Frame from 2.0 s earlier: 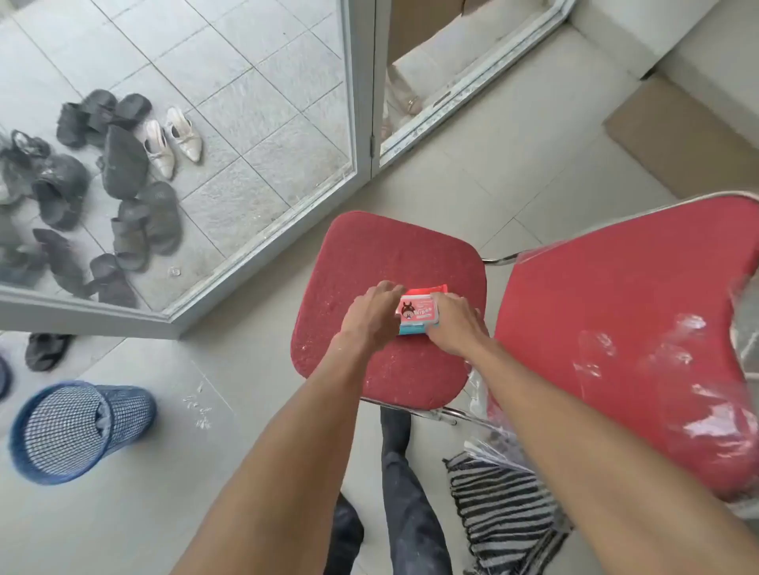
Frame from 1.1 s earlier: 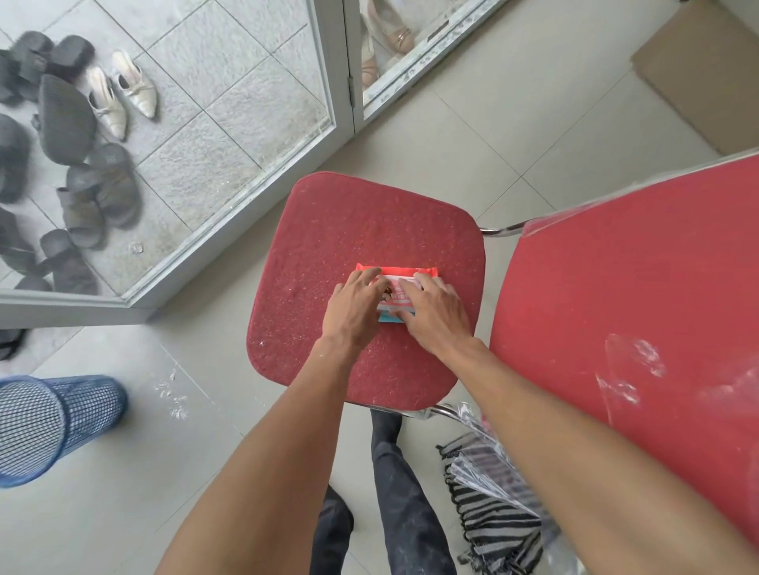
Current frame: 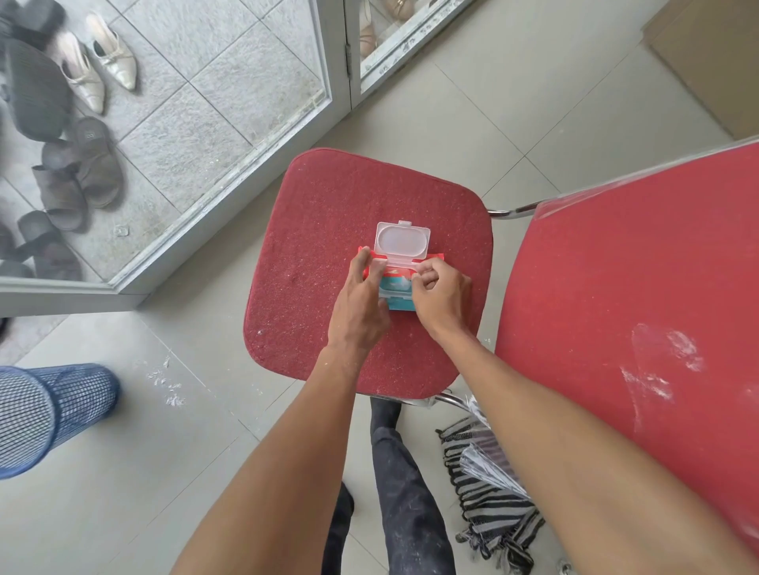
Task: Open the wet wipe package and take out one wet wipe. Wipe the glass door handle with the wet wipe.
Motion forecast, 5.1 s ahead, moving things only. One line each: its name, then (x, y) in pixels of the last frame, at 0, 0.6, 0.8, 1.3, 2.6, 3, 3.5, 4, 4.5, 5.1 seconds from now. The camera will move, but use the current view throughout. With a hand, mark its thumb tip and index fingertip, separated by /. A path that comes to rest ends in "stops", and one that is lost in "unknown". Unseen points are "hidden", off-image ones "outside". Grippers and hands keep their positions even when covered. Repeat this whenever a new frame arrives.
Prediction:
red and teal wet wipe package: (400, 281) (399, 281) (399, 281) (398, 281) (399, 283) (400, 283) (396, 281) (389, 289) (390, 288) (338, 322)
white wet wipe: hidden hidden hidden (393, 277) (423, 270) (449, 266) (451, 234) (421, 286) (395, 273) (347, 247)
left hand: (377, 302)/(382, 263) (401, 297)/(381, 272) (400, 293)/(381, 272) (377, 285)/(377, 287) (375, 289)/(383, 276) (395, 304)/(392, 275) (381, 317)/(390, 274) (379, 330)/(383, 307) (365, 335)/(374, 295) (325, 253)/(328, 246)
right hand: (417, 281)/(414, 277) (422, 286)/(411, 275) (421, 291)/(405, 285) (398, 280)/(398, 279) (431, 275)/(434, 275) (461, 273)/(465, 273) (456, 253)/(454, 230) (418, 282)/(410, 275) (406, 305)/(398, 282) (331, 266)/(338, 224)

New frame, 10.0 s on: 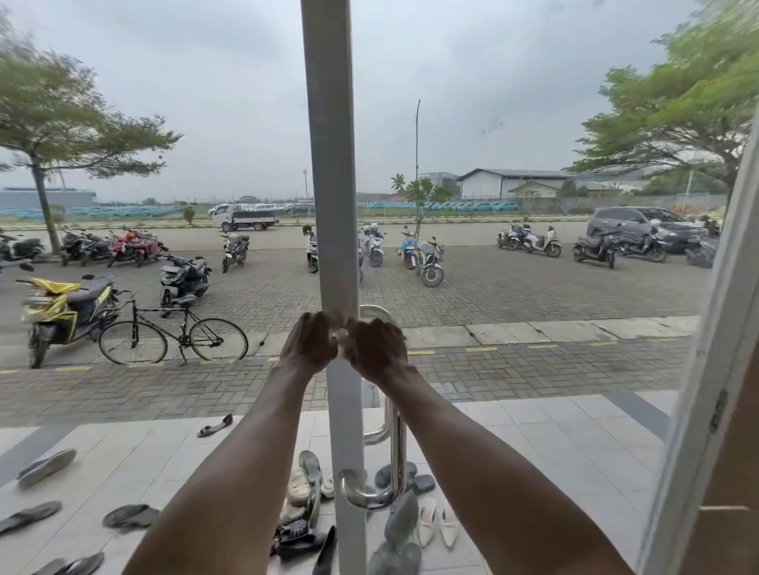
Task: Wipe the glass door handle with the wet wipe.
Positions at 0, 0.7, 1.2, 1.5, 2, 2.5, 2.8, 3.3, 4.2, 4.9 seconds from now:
white wet wipe: (339, 334) (343, 334) (332, 328) hidden hidden hidden (356, 339) (365, 343) (379, 350) (386, 358)
left hand: (335, 335)/(348, 326) (343, 331)/(351, 326) (335, 333)/(347, 326) (347, 340)/(351, 340) (348, 340)/(353, 337) (337, 340)/(346, 342) (355, 341)/(354, 342) (360, 350)/(358, 344) (355, 348)/(354, 334) (355, 350)/(362, 350)
right hand: (346, 333)/(348, 329) (352, 345)/(351, 344) (343, 344)/(339, 340) (351, 348)/(355, 348) (353, 350)/(353, 347) (345, 346)/(346, 343) (359, 356)/(363, 342) (363, 355)/(367, 346) (381, 364)/(390, 357) (384, 373)/(398, 367)

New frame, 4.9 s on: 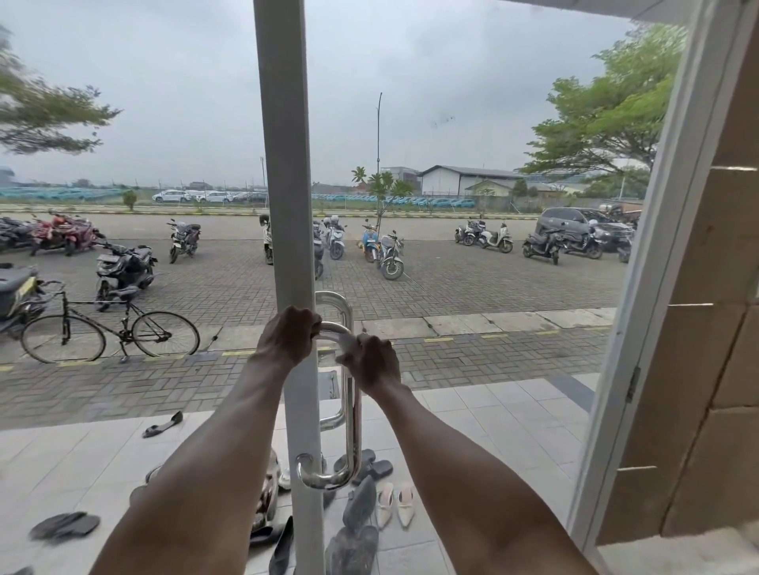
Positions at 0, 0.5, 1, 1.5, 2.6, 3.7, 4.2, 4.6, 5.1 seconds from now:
white wet wipe: (342, 340) (346, 341) (332, 328) (355, 355) (348, 348) (348, 339) (351, 387) (342, 339) (350, 384)
left hand: (310, 332)/(317, 333) (309, 333)/(321, 329) (313, 333)/(321, 329) (314, 330)/(320, 327) (314, 333)/(320, 329) (316, 334)/(323, 328) (316, 344)/(321, 337) (327, 344)/(322, 340) (313, 344)/(321, 341)
right hand: (339, 355)/(353, 349) (340, 359)/(349, 357) (325, 340)/(339, 336) (337, 359)/(362, 337) (342, 352)/(350, 352) (338, 344)/(336, 345) (335, 390)/(341, 400) (338, 340)/(336, 341) (333, 386)/(340, 396)

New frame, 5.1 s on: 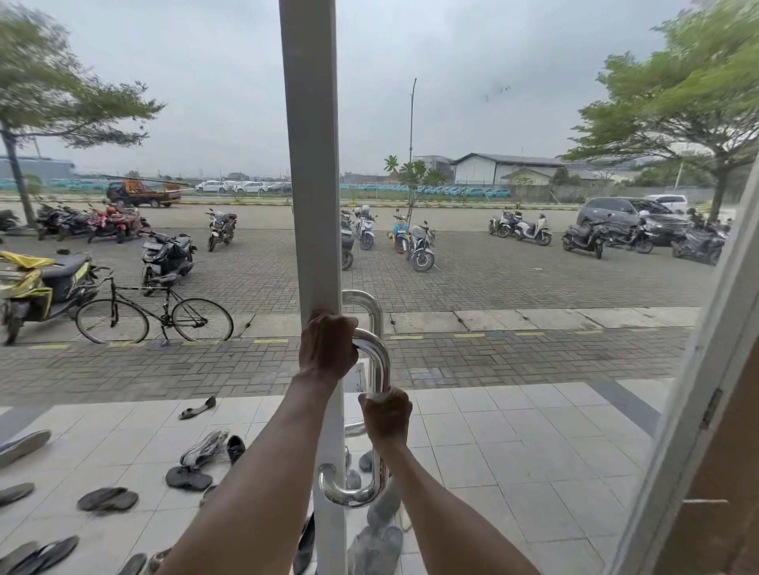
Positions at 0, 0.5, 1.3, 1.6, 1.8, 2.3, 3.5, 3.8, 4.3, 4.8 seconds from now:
white wet wipe: (378, 396) (372, 351) (365, 343) (379, 362) (379, 386) (378, 425) (380, 371) (378, 392) (379, 432) (379, 464)
left hand: (339, 352)/(347, 349) (347, 363)/(347, 354) (353, 348)/(352, 337) (339, 348)/(352, 341) (339, 347)/(352, 340) (336, 348)/(350, 344) (340, 348)/(349, 343) (337, 348)/(349, 345) (341, 344)/(348, 339) (345, 338)/(352, 331)
right hand: (360, 397)/(367, 409) (367, 356)/(366, 353) (366, 350)/(361, 352) (363, 364)/(366, 374) (361, 388)/(366, 398) (360, 425)/(366, 431) (361, 370)/(367, 387) (364, 393)/(369, 397) (358, 435)/(364, 447) (361, 469)/(367, 483)

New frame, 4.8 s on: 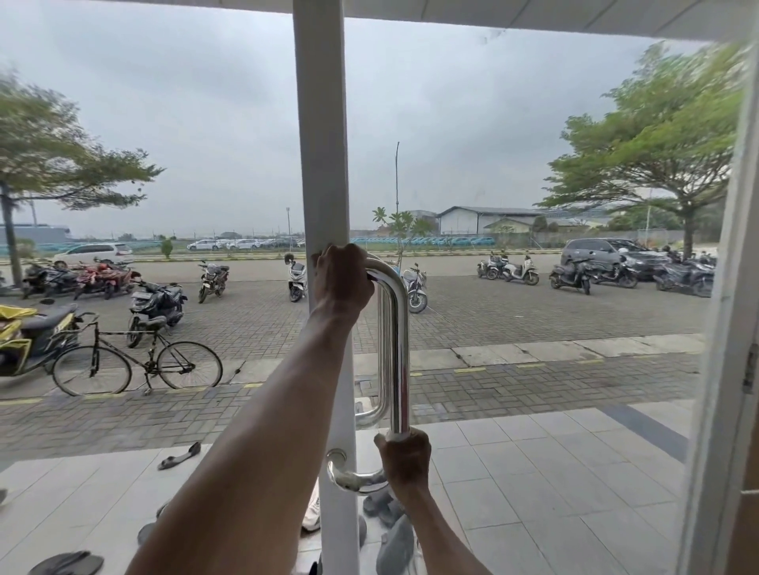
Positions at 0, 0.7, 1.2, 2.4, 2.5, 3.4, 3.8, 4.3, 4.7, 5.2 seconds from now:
white wet wipe: (397, 435) (394, 371) (392, 428) (380, 475) (384, 483) (386, 474) (373, 481) (339, 475) (350, 479) (358, 478)
left hand: (356, 277)/(363, 272) (341, 323)/(352, 254) (360, 468)/(373, 430) (384, 511)/(380, 471) (392, 504)/(386, 472) (386, 495)/(377, 472) (365, 503)/(365, 470) (336, 479)/(344, 465) (341, 487)/(355, 475) (342, 496)/(364, 474)
right hand: (376, 443)/(386, 457) (382, 374)/(380, 391) (371, 428)/(378, 445) (362, 449)/(374, 451) (363, 452)/(371, 449) (377, 419)/(376, 440) (378, 417)/(380, 452) (372, 418)/(383, 450) (373, 425)/(382, 449) (375, 432)/(377, 448)

